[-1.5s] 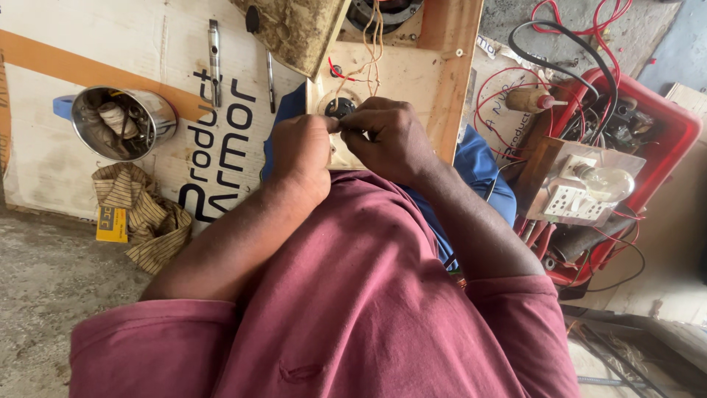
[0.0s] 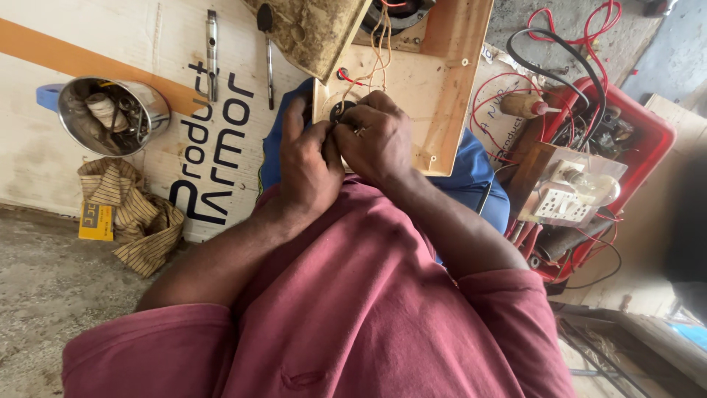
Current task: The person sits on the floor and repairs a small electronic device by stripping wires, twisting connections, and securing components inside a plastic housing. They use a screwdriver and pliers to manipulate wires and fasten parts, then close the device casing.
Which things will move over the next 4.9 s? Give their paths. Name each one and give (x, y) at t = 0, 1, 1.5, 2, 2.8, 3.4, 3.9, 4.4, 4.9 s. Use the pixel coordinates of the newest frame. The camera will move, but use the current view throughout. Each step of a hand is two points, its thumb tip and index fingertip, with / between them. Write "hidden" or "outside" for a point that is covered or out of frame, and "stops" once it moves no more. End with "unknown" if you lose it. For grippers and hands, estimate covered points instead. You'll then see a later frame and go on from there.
cream plastic appliance housing with motor: (400, 72) (405, 71) (411, 67) stops
right hand: (344, 124)/(344, 116) (351, 123)/(348, 116) (347, 123)/(345, 113) (344, 122)/(346, 118) (348, 127)/(349, 120) (355, 129)/(353, 118) (352, 155)/(347, 124) (355, 148)/(343, 131) (372, 160)/(359, 148)

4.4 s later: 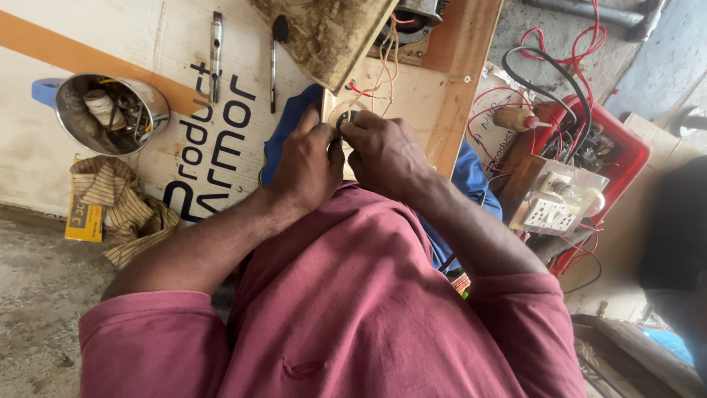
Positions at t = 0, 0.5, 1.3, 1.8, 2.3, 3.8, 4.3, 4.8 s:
thin cream wire: (392, 86) (394, 87) (395, 86) (393, 74) (394, 78) (401, 66) (397, 94) (395, 92)
left hand: (336, 144)/(338, 135) (340, 146)/(345, 126) (346, 152)/(345, 139) (338, 143)/(320, 131) (340, 123)/(323, 117) (342, 122)/(340, 116) (341, 126)/(327, 120) (351, 153)/(348, 135)
right hand: (355, 152)/(344, 135) (371, 164)/(359, 152) (355, 148)/(347, 134) (342, 126)/(347, 121) (364, 132)/(360, 121) (356, 116)/(358, 108) (371, 150)/(371, 137) (376, 141)/(379, 134)

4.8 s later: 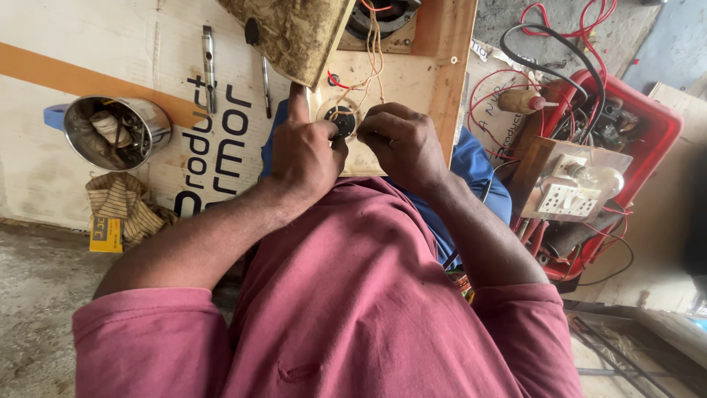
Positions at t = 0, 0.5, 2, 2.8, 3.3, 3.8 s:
cream plastic appliance housing with motor: (392, 66) (402, 68) (408, 68) (397, 70) (405, 68) (414, 67)
left hand: (342, 149)/(337, 131) (318, 136)/(335, 121) (341, 107)/(336, 109) (340, 146)/(324, 137) (344, 126)/(336, 121) (369, 131)/(348, 125)
right hand: (364, 135)/(365, 128) (378, 129)/(381, 117) (351, 141)/(353, 130) (352, 113)/(346, 121) (365, 140)/(358, 129) (359, 137)/(356, 124)

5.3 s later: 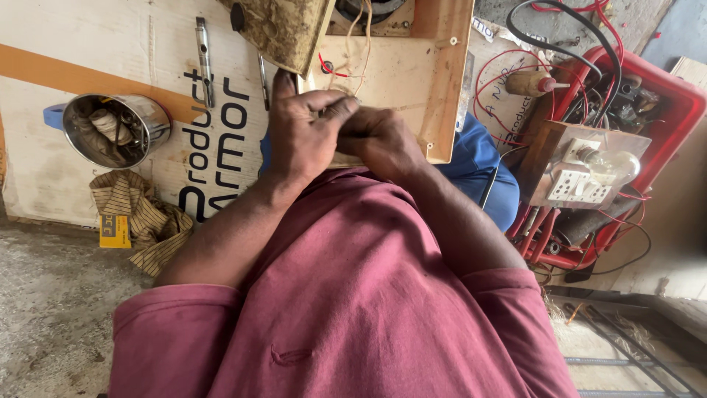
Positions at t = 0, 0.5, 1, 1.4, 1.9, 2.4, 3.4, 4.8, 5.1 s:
cream plastic appliance housing with motor: (387, 59) (383, 59) (383, 57) (396, 55) (435, 9) stops
flat metal knife blade: (466, 91) (466, 91) (466, 91) (466, 91) (466, 91) (466, 91) (458, 11) outside (475, 47)
thin cream wire: (365, 69) (362, 82) (359, 88) (375, 97) (353, 70) (440, 65) (455, 41) (440, 21) (447, 23)
left hand: (357, 106)/(346, 98) (321, 141)/(326, 121) (337, 119)/(329, 105) (340, 135)/(329, 112) (383, 155)/(403, 139) (433, 80)/(440, 63) (456, 55)/(464, 38) (430, 29)/(428, 27) (446, 28)/(440, 29)
right hand: (336, 148)/(332, 141) (343, 114)/(344, 121) (350, 130)/(351, 136) (373, 147)/(370, 144) (397, 162)/(394, 162) (474, 76)/(473, 88) (460, 53)/(462, 11) (650, 97)/(660, 64) (508, 92)/(492, 62)

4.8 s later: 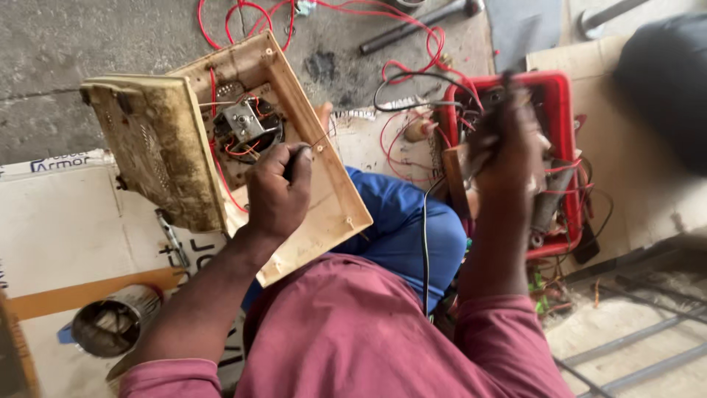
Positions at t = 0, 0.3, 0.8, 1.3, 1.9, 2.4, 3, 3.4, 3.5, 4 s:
flat metal knife blade: (517, 66) (355, 141) (322, 141) (469, 106) (515, 55) (312, 119) (355, 127) (524, 79) (573, 65) (294, 118)
thin cream wire: (307, 149) (312, 148) (326, 164) (305, 151) (287, 152) (322, 161) (318, 147) (298, 163) (298, 153) (312, 149)
left hand: (303, 157)/(303, 155) (312, 152)/(311, 153) (323, 167)/(323, 169) (302, 151)/(301, 158) (287, 155)/(284, 158) (321, 166)/(319, 169) (317, 149)/(315, 153) (307, 160)/(301, 163) (298, 155)/(296, 159) (309, 146)/(310, 157)
right hand: (479, 119)/(475, 95) (386, 161)/(369, 147) (347, 158)/(332, 159) (469, 119)/(462, 124) (454, 100)/(449, 112) (328, 151)/(331, 125) (367, 131)/(357, 135) (451, 120)/(451, 121) (495, 110)/(498, 102) (320, 150)/(309, 122)

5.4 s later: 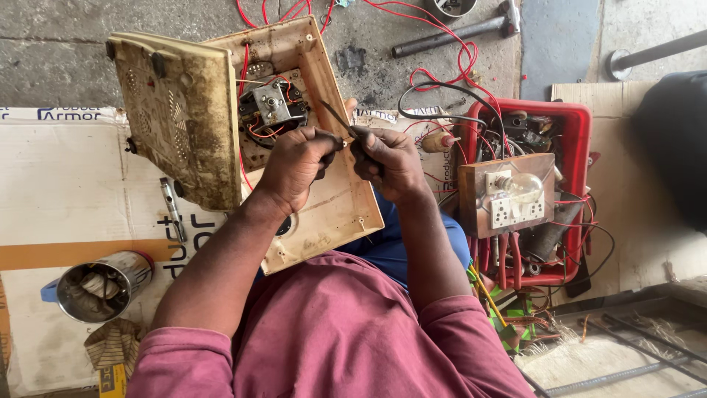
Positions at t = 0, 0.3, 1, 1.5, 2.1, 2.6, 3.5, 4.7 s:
cream plastic appliance housing with motor: (293, 142) (293, 142) (293, 142) (293, 142) (293, 142) (293, 142) (275, 162) (279, 167)
flat metal knife blade: (340, 122) (337, 118) (330, 109) hidden hidden (340, 120) hidden hidden
thin cream wire: (344, 143) (288, 146) (341, 141) (343, 144) (341, 160) (333, 157) (292, 171) (292, 171)
left hand: (335, 139)/(333, 147) (318, 127)/(313, 135) (338, 140)/(338, 148) (342, 148)/(339, 150) (334, 159)/(327, 158) (320, 160)/(323, 167) (276, 238)/(271, 231) (270, 238)/(268, 236)
right hand: (374, 138)/(354, 134) (513, 106)/(505, 136) (360, 141)/(355, 120) (424, 133)/(414, 134) (481, 126)/(483, 121) (375, 145)/(376, 124) (383, 169)/(382, 154) (332, 221)/(330, 209)

